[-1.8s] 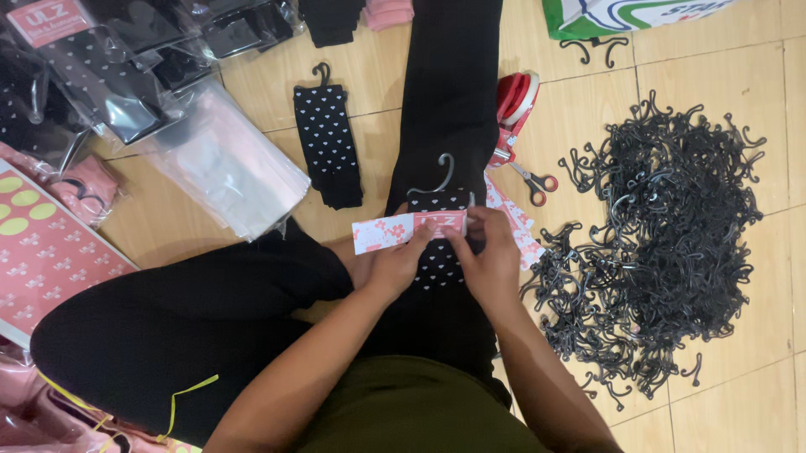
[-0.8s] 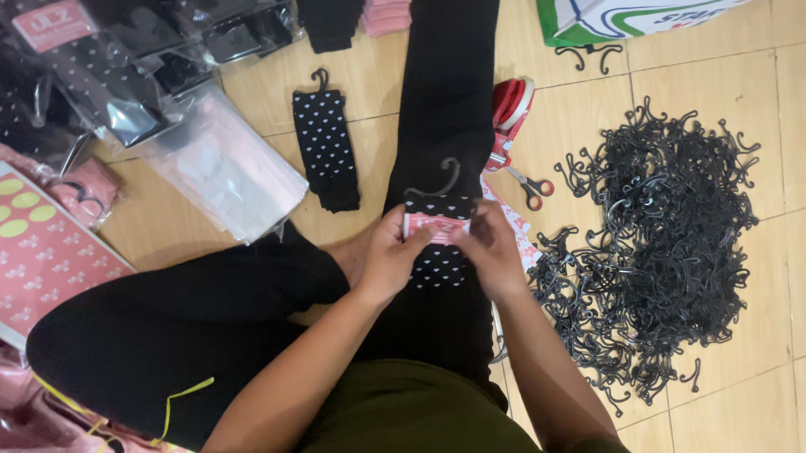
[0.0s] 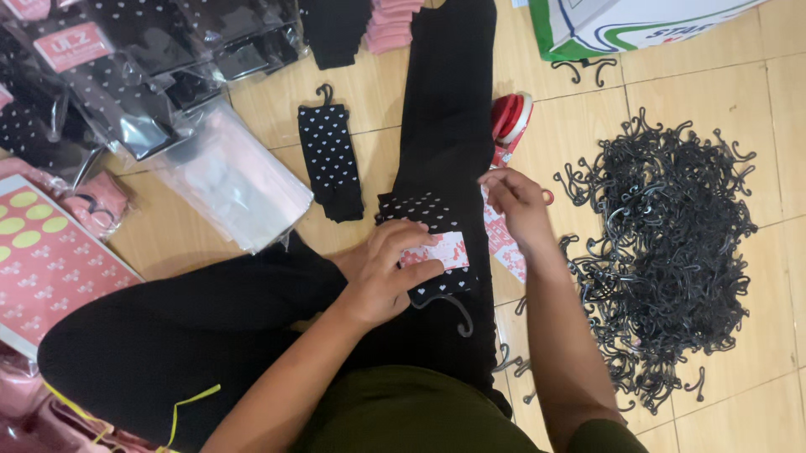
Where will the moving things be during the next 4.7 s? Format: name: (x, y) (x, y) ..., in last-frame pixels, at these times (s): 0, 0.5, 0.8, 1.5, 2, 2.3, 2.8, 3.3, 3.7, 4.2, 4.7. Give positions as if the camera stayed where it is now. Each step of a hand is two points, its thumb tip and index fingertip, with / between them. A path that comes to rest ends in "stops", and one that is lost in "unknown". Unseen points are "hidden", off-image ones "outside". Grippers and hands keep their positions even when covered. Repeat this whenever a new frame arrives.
black heart-patterned socks on a hook: (431, 245) (418, 250) (415, 249) (534, 223) (473, 231) (466, 231) (461, 238) (445, 250) (412, 269) (387, 250) (404, 276)
pink and white paper label band: (438, 250) (423, 250) (421, 252) (528, 222) (471, 199) (461, 206) (455, 213) (438, 232) (404, 255) (379, 229) (376, 218)
clear plastic bag: hidden hidden hidden hidden hidden hidden (238, 179) (256, 189) (331, 203) (350, 178) (386, 219)
left hand: (423, 265)/(444, 269) (416, 263)/(433, 264) (420, 265)/(427, 260) (321, 187)/(307, 168) (224, 209)/(213, 219) (214, 219)/(212, 223) (244, 215)/(226, 221) (258, 200)/(235, 193) (303, 188)/(287, 192) (358, 197)/(330, 173) (337, 204)/(378, 199)
right hand: (493, 179)/(483, 178) (471, 232)/(451, 237) (457, 231)/(437, 226) (558, 217)/(536, 189) (490, 202)/(491, 190) (483, 207)/(497, 165) (475, 214)/(486, 171) (459, 229)/(459, 189) (425, 257)/(419, 215) (405, 278)/(416, 223) (402, 288)/(402, 256)

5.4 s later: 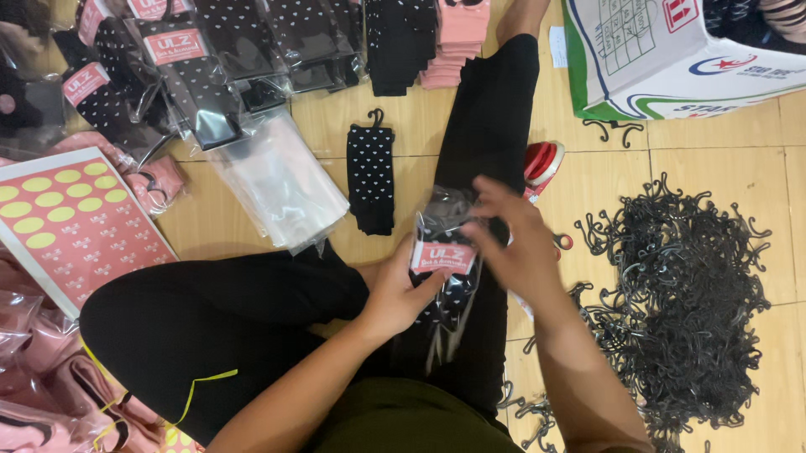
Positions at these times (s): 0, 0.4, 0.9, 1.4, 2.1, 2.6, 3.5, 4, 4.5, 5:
black heart-patterned socks on a hook: (443, 271) (522, 212) (463, 286) (470, 296) (465, 277) (461, 274) outside outside hidden hidden
black heart-patterned socks on a hook: (370, 177) (370, 177) (370, 177) (370, 177) (370, 177) (370, 177) (370, 175) (419, 223) (461, 273) (466, 278)
pink and white paper label band: (443, 258) (517, 210) (456, 333) (463, 328) (474, 312) (475, 307) outside hidden hidden hidden
pink and white paper label band: hidden hidden hidden hidden hidden hidden hidden hidden (521, 268) (548, 261)
clear plastic bag: (445, 274) (522, 212) (468, 271) (472, 287) (465, 274) (461, 271) outside outside hidden hidden
left hand: (455, 271)/(440, 245) (406, 272)/(411, 265) (469, 276)/(465, 245) (428, 242)/(440, 258) (430, 257)/(451, 226) (430, 255)/(453, 222) (276, 212)/(254, 194) (432, 213)/(428, 192) (470, 246)/(455, 233) (466, 261)/(460, 235)
right hand: (464, 227)/(474, 208) (664, 188)/(638, 208) (510, 235)/(495, 230) (504, 242)/(501, 257) (534, 207)/(533, 211) (477, 238)/(470, 208) (379, 142)/(396, 125) (421, 237)/(445, 196) (508, 279)/(531, 262) (556, 268)/(557, 267)

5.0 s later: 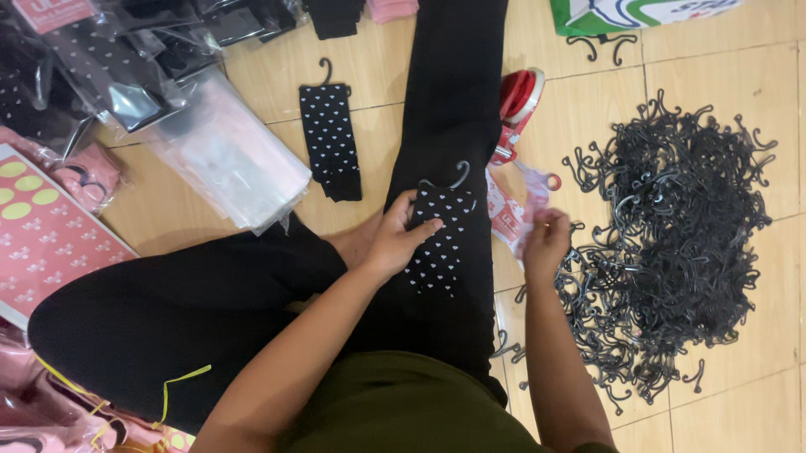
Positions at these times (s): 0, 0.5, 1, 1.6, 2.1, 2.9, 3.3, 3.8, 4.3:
black heart-patterned socks on a hook: (440, 243) (437, 245) (438, 237) (437, 241) (450, 231) (431, 236) (430, 238) (423, 242) (389, 243)
pink and white paper label band: (533, 208) (432, 218) (429, 218) (428, 221) (443, 207) (435, 217) (434, 225) (434, 235) (401, 239)
left hand: (440, 222)/(431, 194) (435, 216)/(428, 199) (431, 213)/(426, 194) (426, 217)/(426, 192) (407, 214)/(393, 195) (427, 215)/(425, 195) (424, 226)/(422, 203) (430, 256)/(438, 250) (398, 261)/(415, 253)
right hand: (542, 215)/(542, 214) (455, 221)/(469, 193) (451, 215)/(465, 198) (454, 214)/(460, 199) (467, 214)/(484, 196) (509, 147)/(508, 146) (509, 146)/(511, 144) (498, 163)/(495, 165) (447, 237)/(429, 185)

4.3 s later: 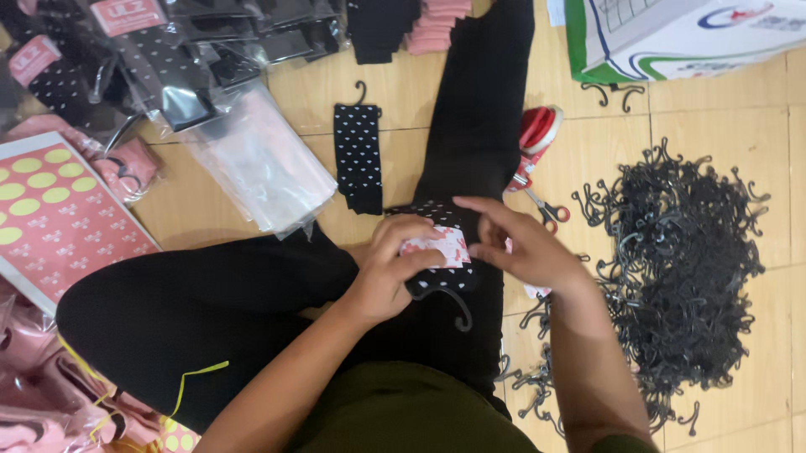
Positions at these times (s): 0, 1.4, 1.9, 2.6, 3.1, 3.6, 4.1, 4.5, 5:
black heart-patterned socks on a hook: (435, 248) (430, 267) (418, 258) (418, 250) (411, 252) (416, 255) (451, 226) (450, 267) (466, 286)
pink and white paper label band: (437, 248) (424, 252) (418, 238) (395, 192) (401, 212) (410, 232) (457, 224) (448, 315) (473, 311)
clear plastic bag: hidden (358, 181) (393, 173) (401, 209) (410, 243) (416, 262) (451, 226) (455, 252) (468, 276)
left hand: (434, 268)/(448, 262) (318, 160)/(308, 167) (410, 205)/(388, 162) (381, 203)/(397, 195) (414, 237)/(401, 211) (421, 247)/(408, 224) (390, 228)/(396, 234) (465, 250)/(460, 227) (420, 234)/(445, 243)
right hand: (473, 252)/(460, 201) (442, 261)/(440, 220) (440, 237)/(459, 196) (422, 239)/(417, 219) (443, 224)/(460, 166) (416, 220)/(409, 181) (559, 261)/(526, 250) (491, 211)/(485, 203) (506, 217)/(492, 233)

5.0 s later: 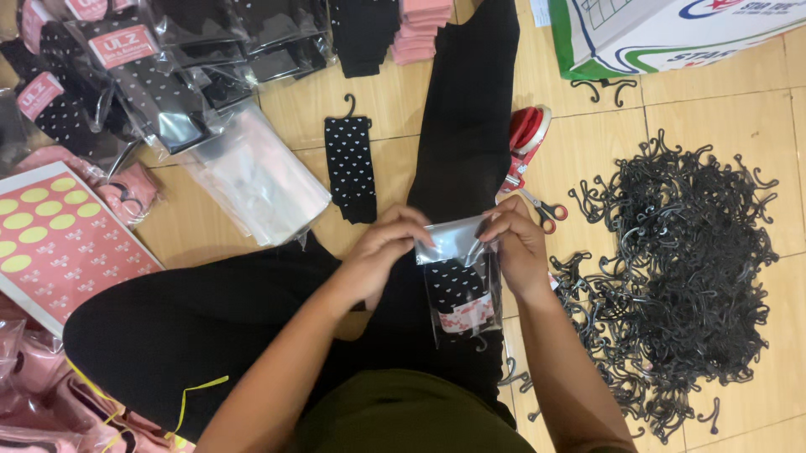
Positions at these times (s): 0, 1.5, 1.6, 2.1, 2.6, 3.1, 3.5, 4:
black heart-patterned socks on a hook: (458, 289) (321, 115) (250, 26) outside stops
black heart-patterned socks on a hook: (350, 169) (350, 169) (350, 169) (351, 161) (440, 235) (446, 245) stops
pink and white paper label band: (467, 315) (375, 88) (344, 61) outside hidden hidden hidden hidden
pink and white paper label band: hidden hidden hidden hidden (518, 240) (515, 240) (509, 197) (443, 223)
clear plastic bag: (460, 279) (321, 115) (251, 30) outside stops
left hand: (408, 240)/(432, 248) (214, 194)/(217, 164) (236, 198)/(227, 180) (279, 194)/(269, 175) (425, 183)/(430, 181) (453, 231)/(444, 200) (459, 243)/(452, 208) (445, 226)/(431, 211)
right hand: (495, 219)/(482, 236) (382, 127)/(334, 90) (318, 64)/outside (350, 132)/(367, 128) (459, 325)/(452, 300) (527, 256)/(533, 251) (532, 222)/(532, 211) (481, 226)/(506, 226)

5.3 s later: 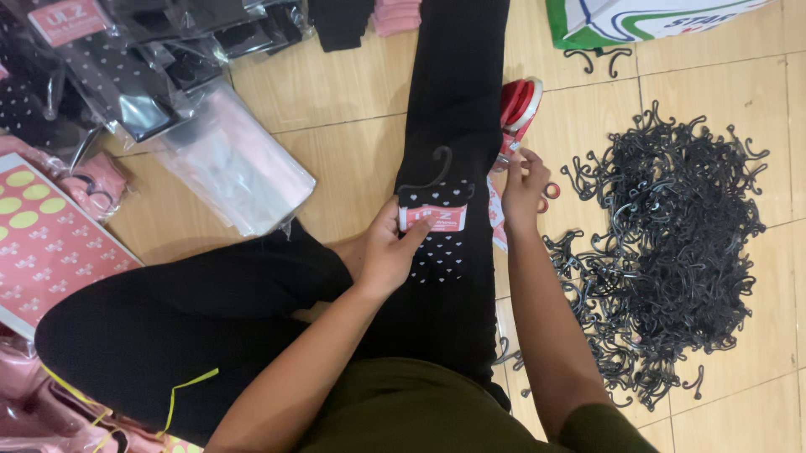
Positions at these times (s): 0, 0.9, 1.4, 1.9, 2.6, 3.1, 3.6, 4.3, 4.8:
black heart-patterned socks on a hook: (435, 235) (420, 244) (462, 218) (460, 222) (402, 256) (382, 236) (390, 260) (405, 245) (383, 248)
pink and white paper label band: (433, 219) (415, 243) (456, 187) (455, 197) (397, 238) (369, 217) (364, 221) (404, 239) (371, 287)
clear plastic bag: hidden hidden (242, 158) (239, 160) (378, 180) (347, 173) (386, 221) (416, 229) (381, 249)
left hand: (433, 217)/(427, 204) (417, 260)/(428, 253) (244, 187)/(194, 181) (257, 183)/(235, 177) (364, 188)/(349, 183) (359, 189)/(331, 167) (342, 194)/(380, 181) (419, 247)/(404, 222) (325, 190)/(361, 190)
right hand: (519, 154)/(526, 150) (460, 239)/(436, 199) (475, 191)/(478, 183) (487, 194)/(504, 149) (423, 235)/(459, 183) (409, 265)/(420, 210) (400, 276)/(400, 250) (437, 181)/(429, 148) (414, 348)/(412, 342)

